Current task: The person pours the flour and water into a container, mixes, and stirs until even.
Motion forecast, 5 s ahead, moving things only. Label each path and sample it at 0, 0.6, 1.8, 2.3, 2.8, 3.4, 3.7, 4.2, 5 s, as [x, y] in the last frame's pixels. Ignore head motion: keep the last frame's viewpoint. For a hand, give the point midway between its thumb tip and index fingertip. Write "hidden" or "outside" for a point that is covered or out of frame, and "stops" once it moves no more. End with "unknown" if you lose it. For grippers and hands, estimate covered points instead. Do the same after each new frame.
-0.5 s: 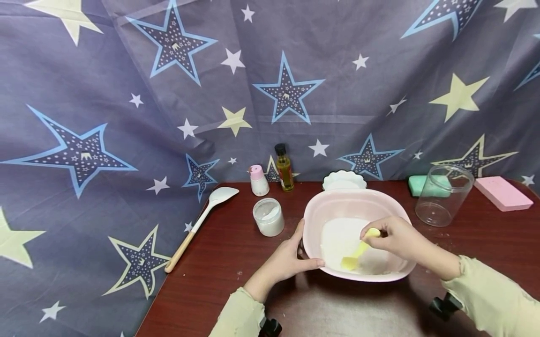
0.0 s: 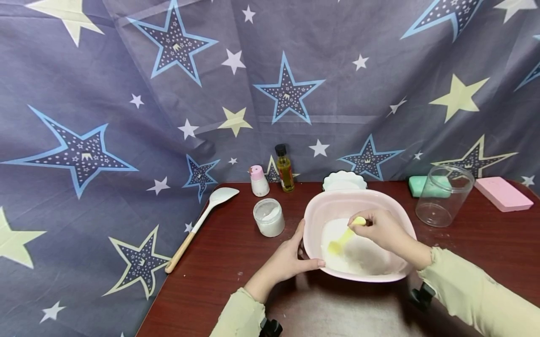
small yellow plastic spoon: [347, 236] [369, 220] [344, 242] [350, 225] [376, 219] [398, 237] [394, 250] [366, 253] [344, 232]
right hand: [345, 227] [366, 215] [342, 233] [351, 221] [379, 216] [394, 228] [389, 241] [364, 244] [348, 231]

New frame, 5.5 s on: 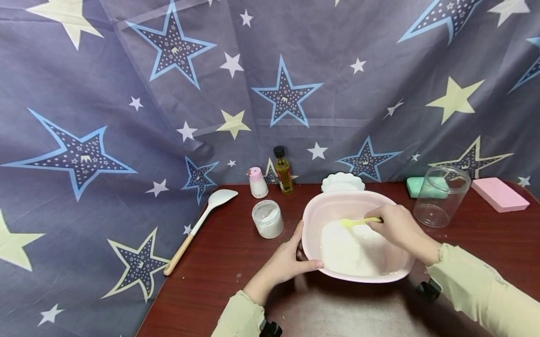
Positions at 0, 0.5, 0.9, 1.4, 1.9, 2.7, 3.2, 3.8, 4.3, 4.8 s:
small yellow plastic spoon: [360, 222] [387, 226] [395, 243] [371, 252] [355, 235] [384, 224] [383, 237] [358, 249] [344, 236] [355, 223]
right hand: [363, 224] [386, 224] [394, 236] [370, 245] [358, 233] [385, 222] [383, 234] [360, 244] [347, 233] [360, 224]

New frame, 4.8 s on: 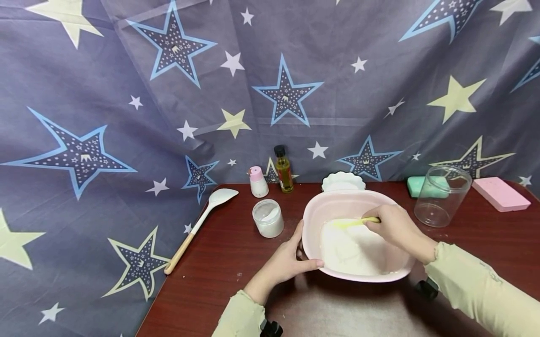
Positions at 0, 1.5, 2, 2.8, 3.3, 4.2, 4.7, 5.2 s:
small yellow plastic spoon: [355, 223] [389, 250] [360, 249] [347, 225] [370, 220] [398, 241] [376, 253] [351, 248]
right hand: [360, 224] [387, 245] [360, 243] [353, 226] [371, 219] [396, 237] [377, 248] [353, 242]

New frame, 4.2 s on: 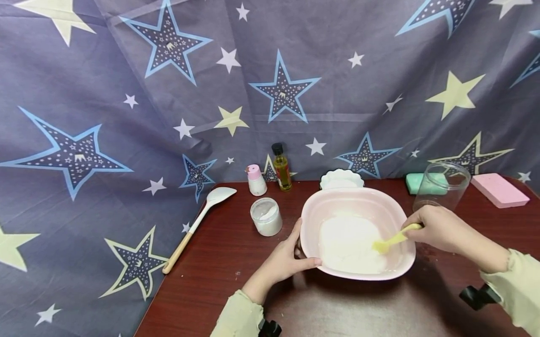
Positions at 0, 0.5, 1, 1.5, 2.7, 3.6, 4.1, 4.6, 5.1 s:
small yellow plastic spoon: [397, 239] [374, 251] [349, 246] [353, 231] [358, 250] [347, 219] [374, 216] [395, 231] [384, 249]
right hand: [394, 235] [375, 246] [351, 240] [358, 229] [359, 245] [348, 218] [375, 215] [393, 226] [383, 244]

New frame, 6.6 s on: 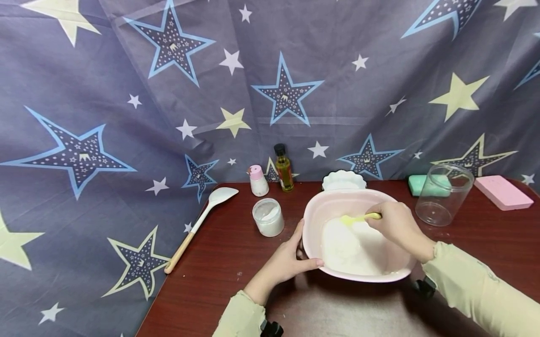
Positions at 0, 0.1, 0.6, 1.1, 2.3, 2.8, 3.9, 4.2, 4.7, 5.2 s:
small yellow plastic spoon: [359, 218] [364, 218] [383, 220] [396, 233] [353, 237] [369, 219] [392, 244] [380, 247] [351, 241] [362, 222]
right hand: [361, 218] [366, 218] [383, 220] [394, 231] [356, 235] [370, 220] [392, 241] [381, 244] [352, 241] [361, 226]

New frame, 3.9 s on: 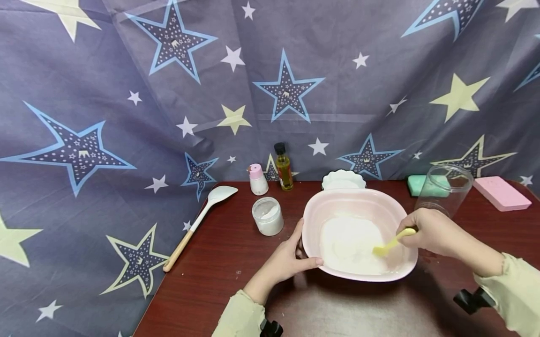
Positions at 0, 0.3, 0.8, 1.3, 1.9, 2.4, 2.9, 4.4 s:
small yellow plastic spoon: [392, 243] [380, 246] [352, 240] [362, 222] [386, 226] [392, 244] [380, 242] [350, 224]
right hand: [393, 241] [382, 244] [353, 240] [361, 226] [385, 229] [391, 242] [373, 240] [353, 221]

